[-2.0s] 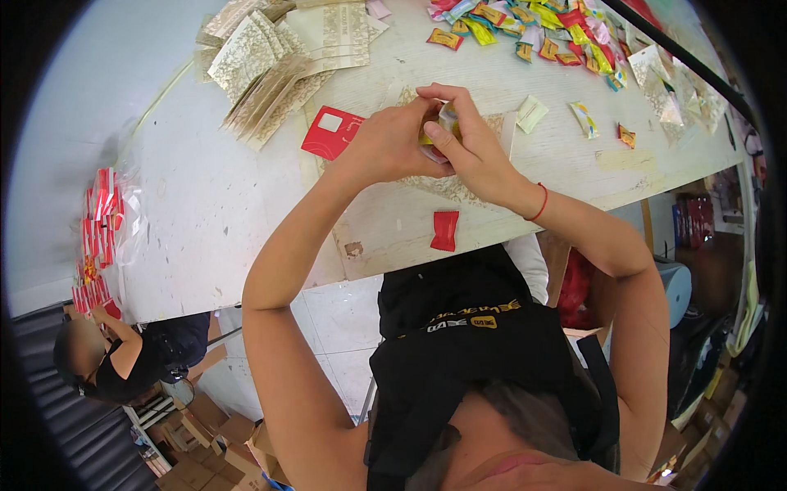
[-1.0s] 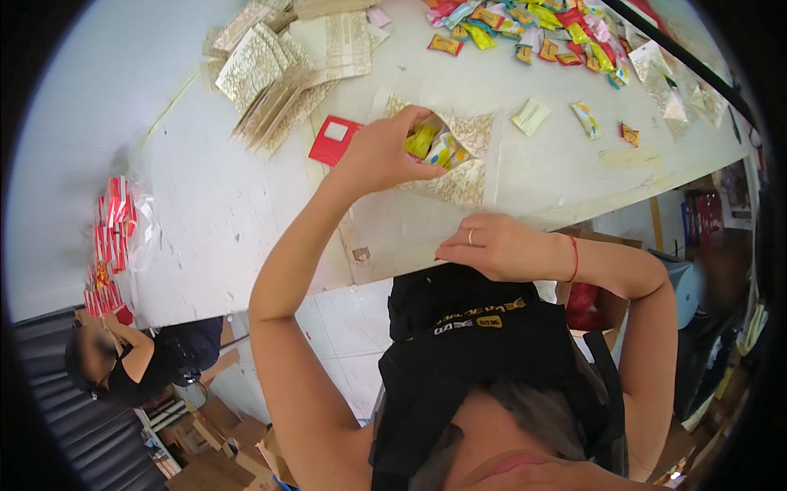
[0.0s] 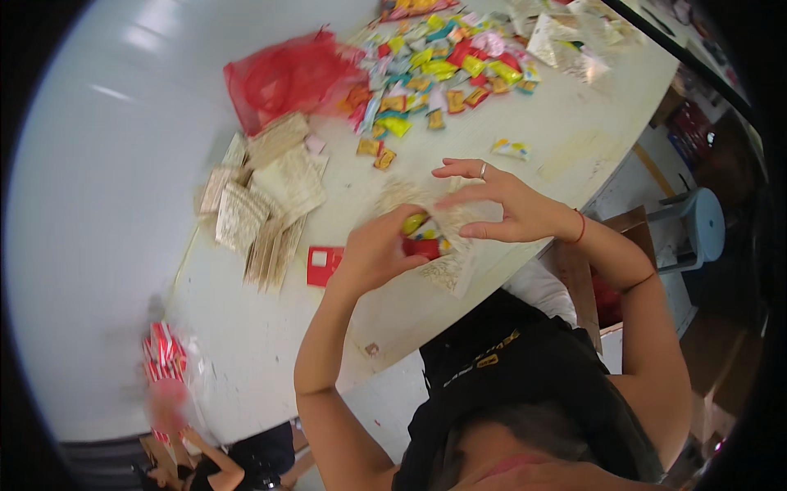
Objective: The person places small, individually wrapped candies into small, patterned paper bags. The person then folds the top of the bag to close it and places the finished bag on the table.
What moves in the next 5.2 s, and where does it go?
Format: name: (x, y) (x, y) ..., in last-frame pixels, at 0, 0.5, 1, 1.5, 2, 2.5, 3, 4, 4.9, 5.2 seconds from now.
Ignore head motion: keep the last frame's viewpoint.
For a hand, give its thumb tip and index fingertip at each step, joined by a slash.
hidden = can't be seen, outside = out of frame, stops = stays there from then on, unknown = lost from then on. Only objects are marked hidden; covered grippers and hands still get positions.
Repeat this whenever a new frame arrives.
gold patterned paper bag: (424, 237) (442, 236) (581, 116) (592, 48) (593, 56) stops
gold patterned paper bag: hidden hidden hidden (238, 213) (240, 228) (285, 278) (415, 288) (417, 275) (418, 257) (416, 257)
red wrapped candy: (422, 248) (450, 258) (582, 118) (591, 51) (592, 60) stops
orange and red wrapped candy: (385, 160) (372, 179) stops
small stack of gold patterned bags: hidden hidden hidden hidden (263, 231) (237, 277) (239, 304) stops
left hand: (426, 258)/(420, 214) (434, 258)/(424, 250) (441, 239)/(447, 221) (251, 234)/(236, 219) (252, 277)/(250, 272) (346, 303)/(343, 320) (424, 283)/(406, 286) (422, 292)/(412, 251) (418, 290)/(403, 234) (417, 291)/(402, 235)
right hand: (467, 234)/(442, 212) (467, 262)/(470, 233) (583, 134)/(592, 119) (594, 52)/(599, 45) (518, 93)/(518, 90) (404, 249)/(381, 226) (451, 255)/(432, 251) (439, 221)/(424, 204) (530, 29)/(507, 29) (515, 50)/(522, 45)

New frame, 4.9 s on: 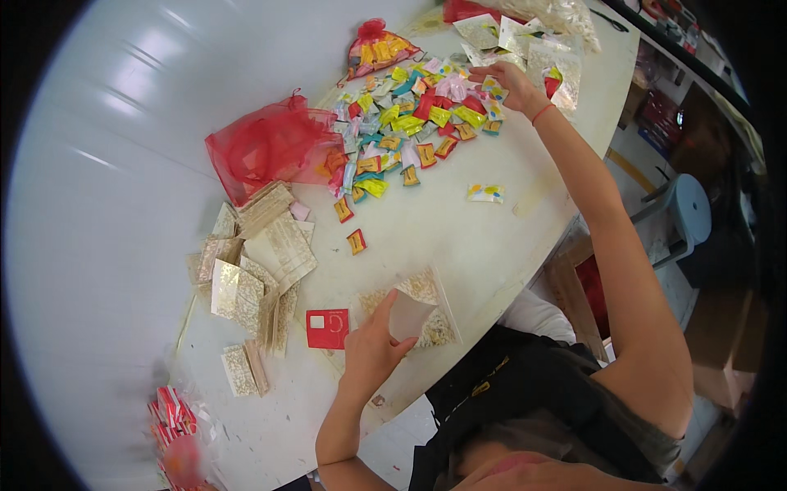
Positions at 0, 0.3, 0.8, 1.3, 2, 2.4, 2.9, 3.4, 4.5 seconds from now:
handful of wrapped candies: hidden hidden hidden hidden (439, 108) (433, 119) (433, 118) (441, 178) (450, 240)
left hand: (414, 342)/(393, 292) (414, 342)/(392, 292) (417, 341)/(397, 292) (419, 342)/(400, 292) (419, 342)/(403, 291) (421, 342)/(404, 292) stops
right hand: (489, 66)/(467, 70) (478, 90)/(485, 82) (486, 149)/(477, 130) (462, 134)/(462, 129) (430, 121)/(445, 105) (428, 131)/(439, 120) (422, 135)/(445, 118) (436, 192)/(419, 171) (451, 248)/(432, 228)

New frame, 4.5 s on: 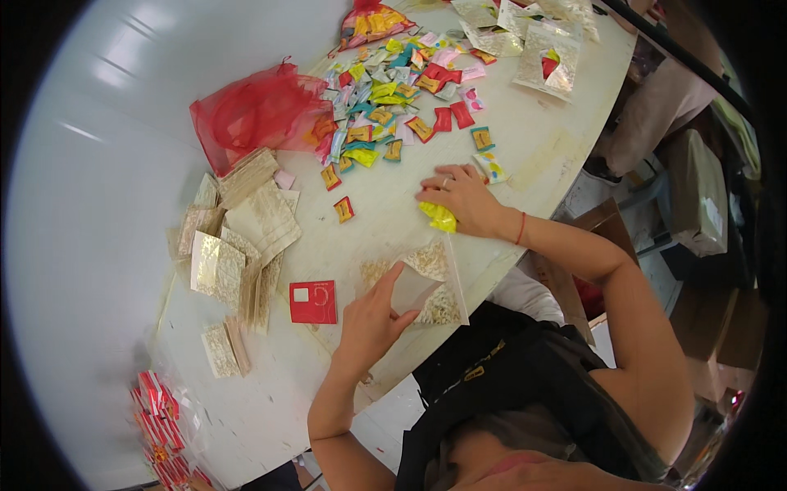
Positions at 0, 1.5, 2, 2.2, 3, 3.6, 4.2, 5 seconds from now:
gold patterned paper bag: (414, 284) (419, 293) (412, 267) (419, 271) (403, 268) (405, 271) (407, 263) (432, 239)
handful of wrapped candies: (440, 211) (529, 182) (457, 162) (411, 209) (399, 246) (399, 261) (397, 265) (432, 243)
left hand: (416, 316)/(399, 263) (417, 320)/(404, 268) (417, 284)/(393, 240) (422, 280)/(395, 239) (397, 281)/(372, 230) (408, 282)/(372, 219) (400, 276)/(381, 234) (414, 240)/(414, 207)
right hand: (441, 219)/(422, 199) (521, 178)/(520, 159) (432, 175)/(433, 169) (388, 211)/(384, 210) (376, 233)/(375, 221) (418, 232)/(400, 220) (418, 298)/(419, 273) (457, 232)/(448, 200)

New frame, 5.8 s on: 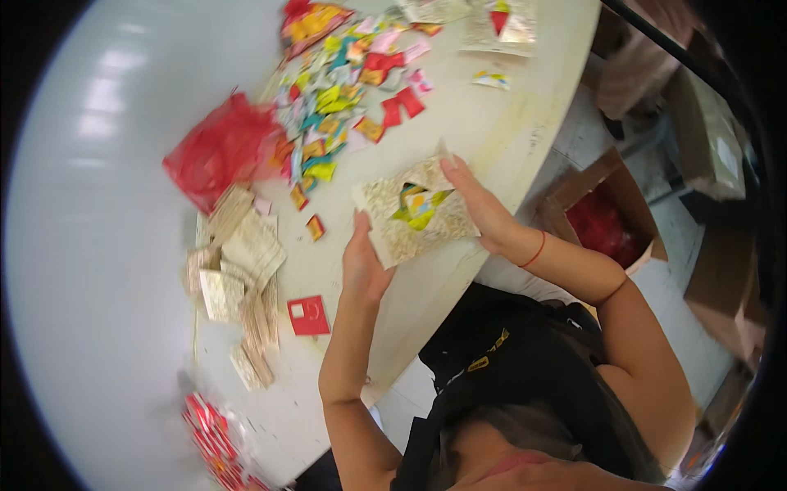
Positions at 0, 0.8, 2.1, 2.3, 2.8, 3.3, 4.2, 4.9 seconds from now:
gold patterned paper bag: (417, 209) (444, 169) (541, 7) (535, 4) (534, 2) (531, 2) (524, 3) (524, 3)
white candy with yellow and blue dots: (422, 204) (456, 165) hidden hidden hidden hidden hidden hidden
handful of wrapped candies: (418, 206) (443, 162) (550, 7) (542, 4) (540, 2) (539, 1) hidden hidden
pile of colorful wrapped candies: (338, 98) (338, 98) (338, 98) (338, 98) (338, 98) (338, 98) (329, 174) (306, 220)
left hand: (361, 213)/(381, 194) (448, 194)/(436, 167) (434, 18)/outside (419, 20)/(383, 4) (422, 10)/(412, 2) (429, 9)/outside (305, 108)/(291, 105) (255, 187)/(245, 183)
right hand: (438, 166)/(434, 157) (493, 131)/(469, 131) (579, 13)/(574, 12) (577, 12)/(571, 11) (574, 9)/(573, 8) (575, 9)/(571, 9) (514, 62)/(511, 29) (355, 105)/(354, 86)

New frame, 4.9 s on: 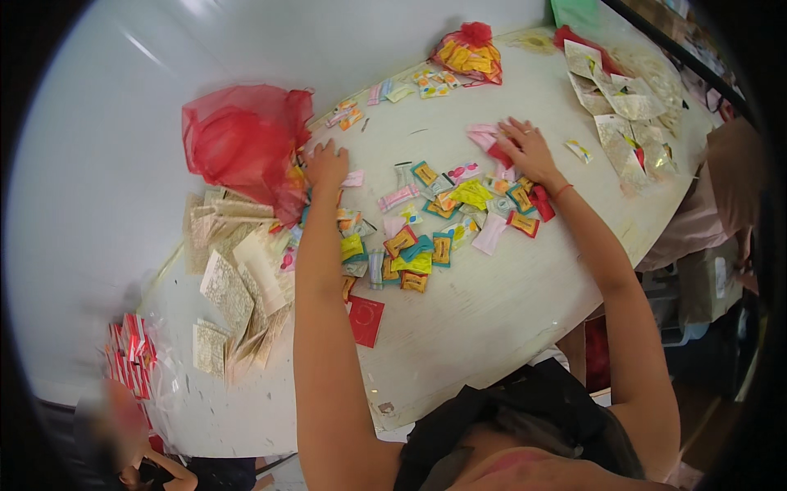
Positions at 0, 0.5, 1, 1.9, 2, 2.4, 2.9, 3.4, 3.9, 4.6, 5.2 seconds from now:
pile of colorful wrapped candies: (412, 221) (380, 237) (358, 225) (342, 201) (355, 198) (343, 196) stops
empty red mesh bags: (248, 137) (248, 137) (248, 137) (248, 137) (248, 137) (254, 161) (158, 90) (464, 178) (524, 9) (522, 46) (522, 46)
red mesh pouch of yellow candies: (469, 54) (469, 54) (469, 54) (469, 54) (469, 54) (461, 52) (428, 65) (447, 72) stops
red card with white square: (362, 320) (362, 320) (404, 302) (362, 274) stops
left hand: (338, 151)/(326, 141) (337, 178)/(324, 153) (434, 318)/(391, 263) (366, 241)/(328, 213) (309, 211)/(258, 187) (218, 167)/(202, 153) (122, 123)/(116, 120) (352, 119)/(350, 80) (648, 447)/(713, 317) (353, 399)/(335, 364) (219, 350)/(211, 346)
right hand: (495, 142)/(497, 124) (429, 158)/(428, 131) (460, 302)/(439, 227) (358, 106)/(359, 98) (348, 107)/(348, 101) (438, 39)/(476, 21) (405, 56)/(431, 17) (431, 163)/(395, 124) (543, 23)/(556, 29) (508, 226)/(485, 203) outside

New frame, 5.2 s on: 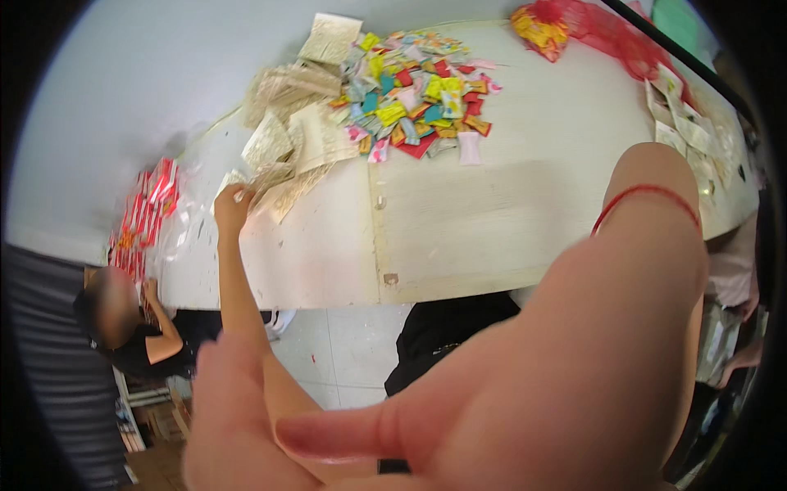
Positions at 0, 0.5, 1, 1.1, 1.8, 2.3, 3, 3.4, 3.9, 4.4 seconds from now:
gold patterned paper bag: (267, 142) (267, 142) (321, 137) (305, 149) (325, 173) (418, 248) (425, 235) (418, 241) (412, 240) (451, 279)
left hand: (251, 191)/(244, 187) (249, 183)/(249, 184) (293, 191)/(286, 159) (296, 189)/(288, 157) (317, 201)/(307, 209) (423, 299)/(420, 269) (412, 252)/(407, 236) (417, 267)/(414, 233) (417, 272)/(426, 226) (445, 286)/(438, 247)
right hand: (384, 376)/(360, 377) outside (324, 434)/(323, 451) (353, 379)/(344, 400) (413, 206)/(417, 149) (444, 252)/(428, 225) (438, 227)/(442, 218) (441, 208)/(435, 194) (450, 160)/(439, 155) (383, 175)/(389, 159)

